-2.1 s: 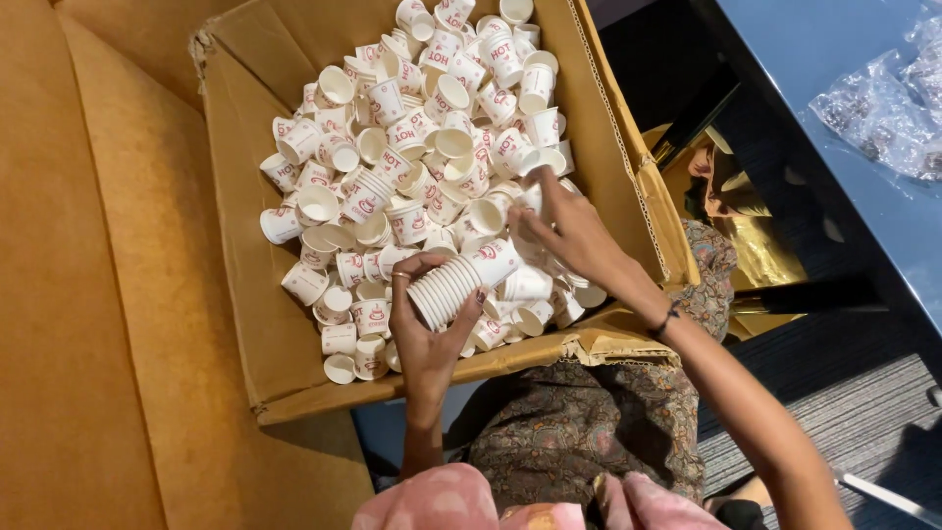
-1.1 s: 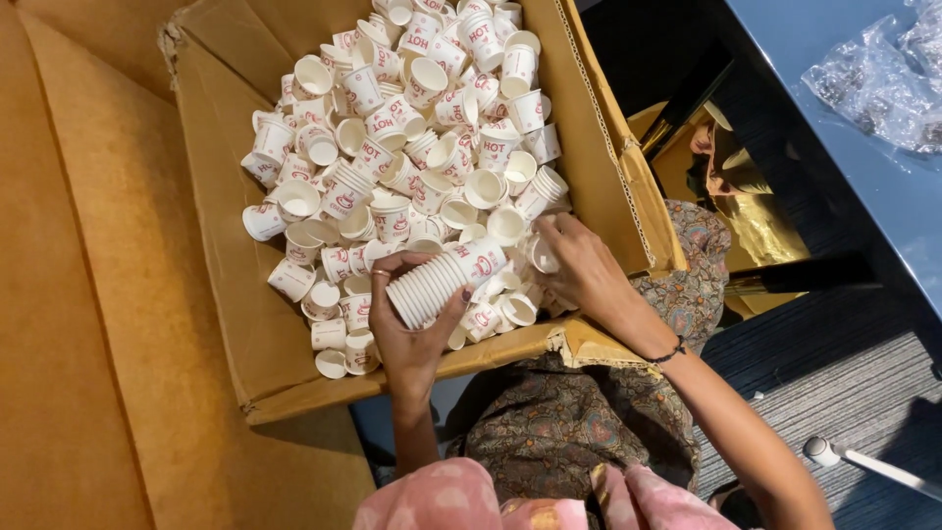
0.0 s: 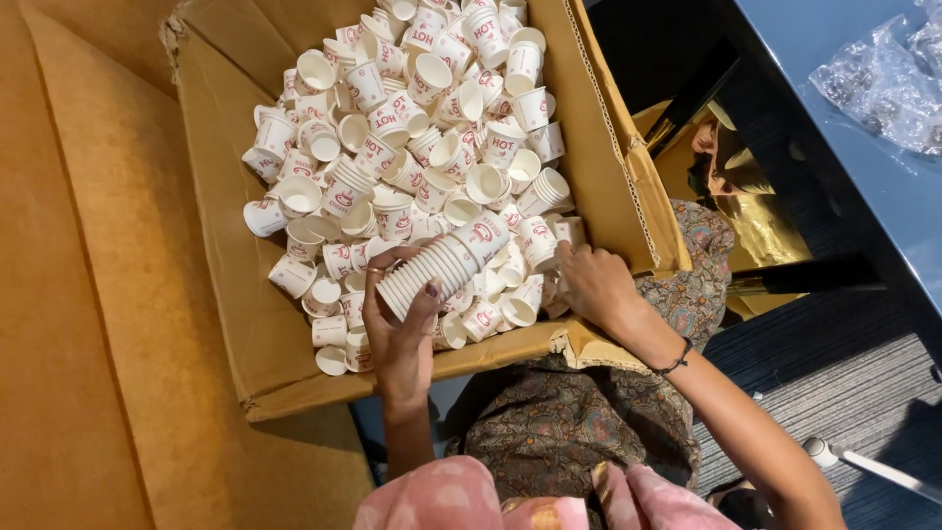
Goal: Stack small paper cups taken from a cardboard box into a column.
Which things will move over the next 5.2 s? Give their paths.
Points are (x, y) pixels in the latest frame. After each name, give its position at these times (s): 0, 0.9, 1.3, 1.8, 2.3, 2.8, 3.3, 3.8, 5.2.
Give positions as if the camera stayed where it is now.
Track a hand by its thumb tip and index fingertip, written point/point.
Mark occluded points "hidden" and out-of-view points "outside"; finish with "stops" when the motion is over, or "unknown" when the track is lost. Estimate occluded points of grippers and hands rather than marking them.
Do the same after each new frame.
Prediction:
tall stack of paper cups: (440, 268) (460, 281) (462, 278) (445, 270) (462, 267) (550, 273) (740, 403) (762, 416) (736, 405)
few nested paper cups: (568, 240) (527, 248) (511, 255) hidden hidden hidden hidden hidden hidden
left hand: (435, 292)/(409, 253) (453, 293)/(431, 257) (447, 294)/(426, 257) (425, 287)/(403, 253) (432, 289)/(407, 251) (508, 267)/(543, 233) (737, 378)/(783, 341) (804, 369)/(830, 389) (769, 370)/(777, 385)
right hand: (559, 301)/(573, 249) (544, 242)/(527, 208) (521, 272)/(512, 224) (527, 247)/(536, 214) (531, 250)/(511, 223) (585, 339)/(623, 292) (858, 381)/(893, 351) (860, 404)/(882, 389) (816, 384)/(853, 370)

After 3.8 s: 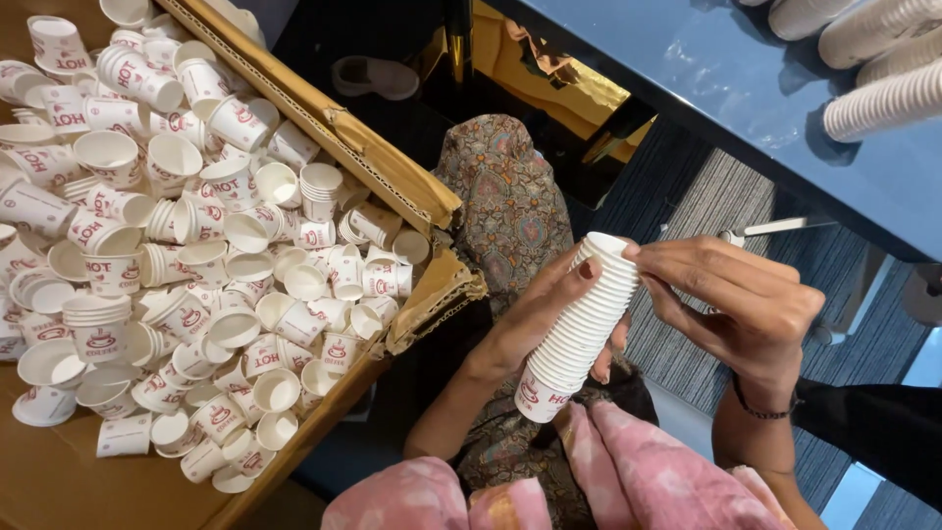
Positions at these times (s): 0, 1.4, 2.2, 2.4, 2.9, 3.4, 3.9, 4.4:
tall stack of paper cups: (578, 327) (561, 325) (556, 320) (557, 319) (557, 319) (561, 315) stops
left hand: (585, 266)/(629, 260) (573, 276)/(599, 276) (566, 276)/(594, 275) (571, 283)/(593, 293) (569, 283)/(592, 295) (577, 293)/(595, 301) (564, 282)/(588, 291) (571, 290)/(590, 281)
right hand: (640, 270)/(643, 250) (603, 272)/(617, 246) (588, 283)/(605, 238) (592, 275)/(609, 233) (583, 305)/(606, 239) (584, 287)/(615, 230) (581, 311)/(609, 233) (583, 292)/(617, 229)

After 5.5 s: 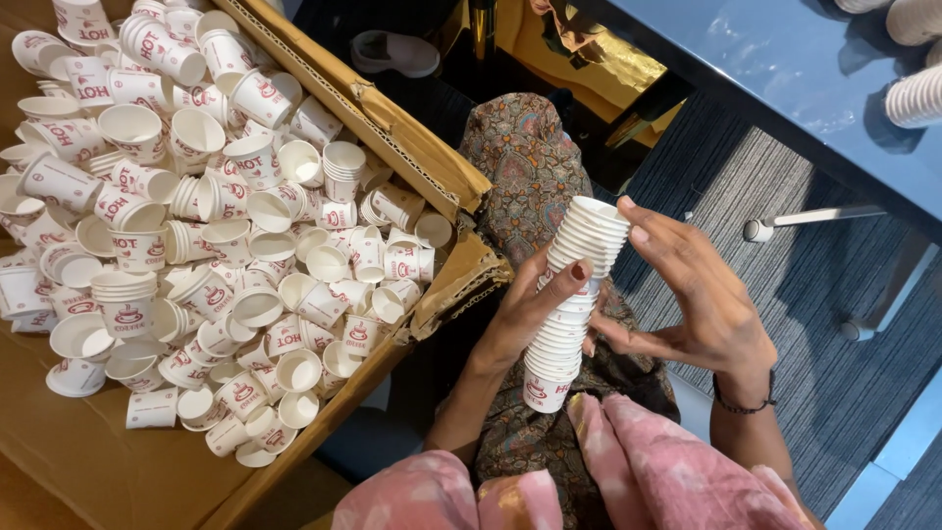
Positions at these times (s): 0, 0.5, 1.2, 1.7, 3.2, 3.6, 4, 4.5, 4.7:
tall stack of paper cups: (573, 305) (574, 305) (571, 301) (569, 299) (564, 281) (498, 295) (289, 401) (518, 297) (611, 295)
white paper cup: hidden hidden hidden hidden (591, 381) (596, 358) (520, 314) hidden hidden
left hand: (581, 273)/(601, 257) (585, 270)/(606, 248) (580, 258)/(602, 253) (576, 255)/(599, 252) (552, 247)/(591, 242) (438, 292)/(489, 232) (307, 373)/(340, 281) (531, 369)/(494, 268) (616, 332)/(595, 260)
right hand: (589, 311)/(639, 228) (586, 305)/(636, 240) (578, 326)/(637, 232) (579, 343)/(636, 236) (608, 381)/(651, 311) (549, 370)/(602, 316) (483, 340)/(505, 281) (630, 277)/(579, 247) (673, 296)/(613, 276)

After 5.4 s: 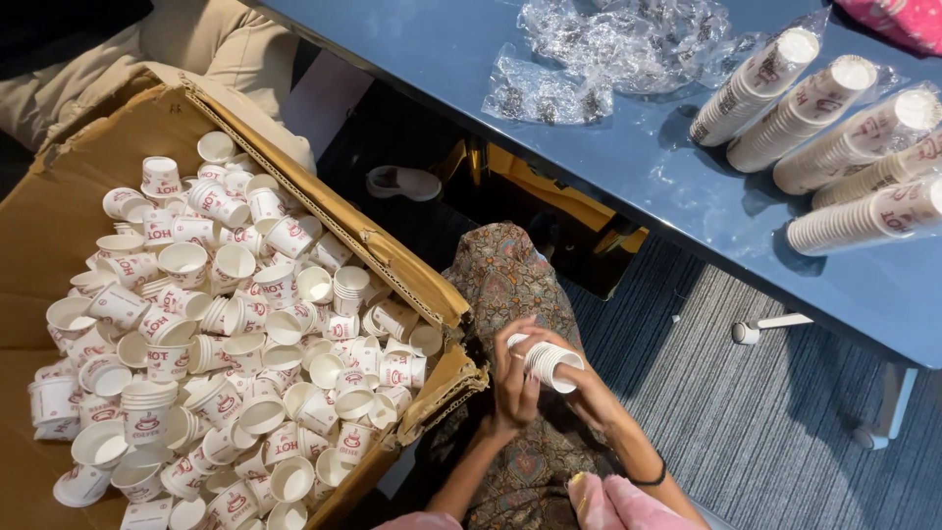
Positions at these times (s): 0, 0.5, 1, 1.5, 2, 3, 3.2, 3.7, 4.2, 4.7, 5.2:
tall stack of paper cups: (548, 362) (598, 364) (664, 345) (648, 379) (620, 356) (601, 343) (596, 344) (595, 338) (590, 340) (591, 331) (587, 304)
clear plastic sleeve: (548, 93) (548, 93) (567, 110) (522, 251) (511, 284) (559, 264) (552, 263) (548, 266) (539, 270) (577, 273) (595, 294)
left hand: (535, 366)/(544, 329) (506, 110)/(460, 85) (541, 150)/(535, 143) (529, 270)/(544, 260) (535, 306)/(548, 302) (548, 325)/(535, 301) (533, 319)/(532, 303) (535, 321)/(536, 306) (532, 315)/(533, 305) (561, 334)/(564, 326) (584, 370)/(585, 366)
right hand: (553, 370)/(539, 330) (616, 382)/(585, 332) (728, 384)/(654, 314) (654, 393)/(639, 348) (681, 388)/(609, 325) (631, 392)/(598, 313) (596, 385)/(596, 319) (604, 381)/(586, 305) (604, 370)/(584, 320) (600, 360)/(606, 321) (591, 341)/(625, 306)

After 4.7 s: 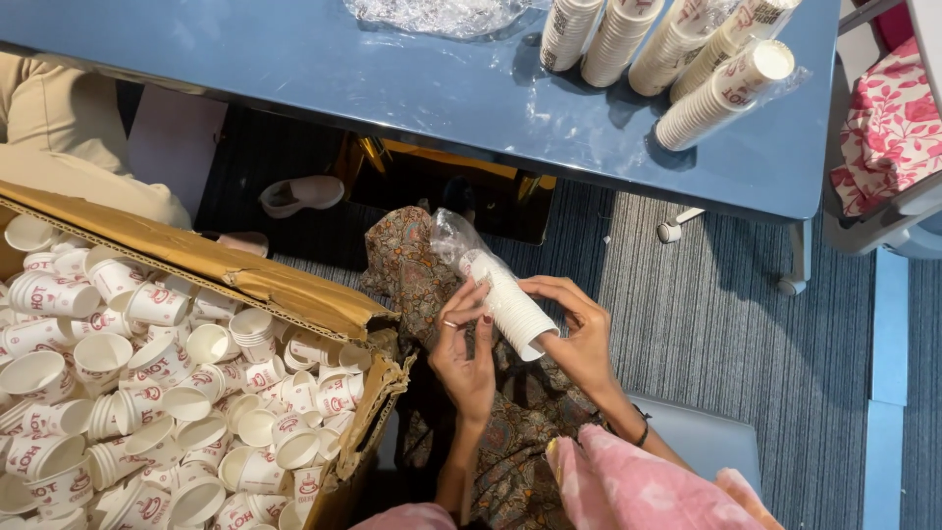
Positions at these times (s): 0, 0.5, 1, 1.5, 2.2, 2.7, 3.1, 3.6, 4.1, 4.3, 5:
tall stack of paper cups: (509, 305) (500, 278) (491, 293) (487, 304) (469, 315) (464, 316) (509, 303) (684, 106) (683, 70) (676, 77) hidden
clear plastic sleeve: (468, 258) (494, 272) (492, 296) (490, 307) (469, 315) (464, 316) (509, 303) (684, 106) (683, 70) (676, 77) hidden
left hand: (485, 315)/(486, 306) (515, 345)/(516, 340) (517, 355)/(517, 348) (494, 340)/(479, 300) (461, 328)/(466, 307) (463, 330)/(459, 307) (512, 362)/(487, 332) unknown
right hand: (532, 326)/(527, 287) (521, 309)/(541, 266) (504, 314)/(510, 280) (512, 315)/(514, 296) (497, 334)/(499, 321) (499, 332)/(487, 323) (536, 321)/(517, 277) (631, 141)/(702, 115) (632, 123)/(692, 109) (656, 162)/(705, 146) (280, 339)/(260, 341)

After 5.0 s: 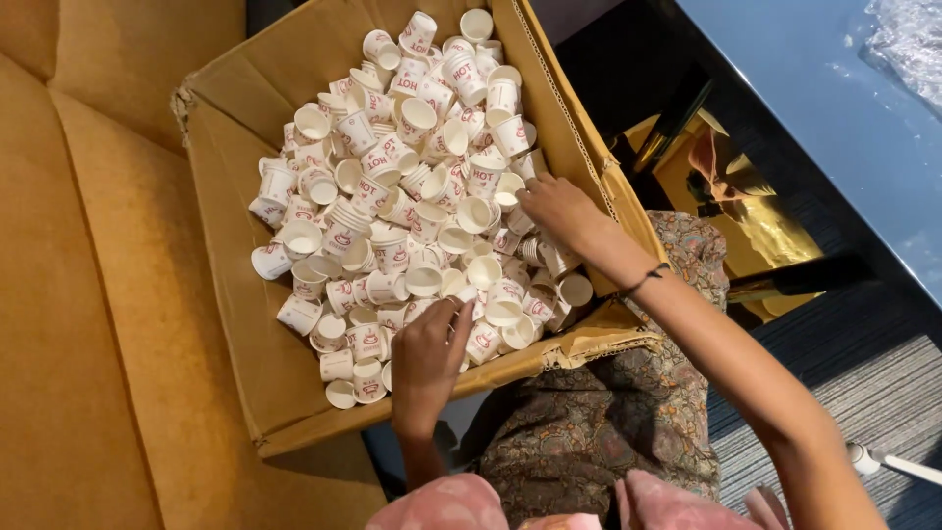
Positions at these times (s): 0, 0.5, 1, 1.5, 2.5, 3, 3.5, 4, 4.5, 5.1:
short stack of paper cups: (546, 186) (536, 184) (507, 238) (452, 301) (479, 311) (439, 308) (453, 314) (470, 319) (469, 319) (477, 312)
few nested paper cups: hidden hidden hidden hidden (507, 291) (444, 288) hidden hidden hidden hidden
white paper cup: hidden hidden hidden hidden hidden (495, 269) (497, 258) (481, 301) hidden hidden
few nested paper cups: hidden hidden hidden hidden hidden hidden hidden (544, 255) (542, 256) (501, 293)
left hand: (468, 310)/(462, 313) (486, 308)/(472, 320) (474, 306)/(438, 268) (472, 311)/(441, 262) (498, 329)/(471, 265) (465, 306)/(429, 262) (484, 316)/(446, 260) (491, 320)/(476, 273) (490, 316)/(477, 276) (503, 330)/(473, 260)
right hand: (544, 214)/(530, 202) (548, 211)/(535, 191) (525, 244)/(526, 208) (516, 234)/(506, 213) (515, 269)/(498, 261) (543, 294)/(503, 286) (527, 265)/(516, 273) (551, 252)/(544, 237) (550, 277)/(551, 258) (531, 301)/(519, 291)

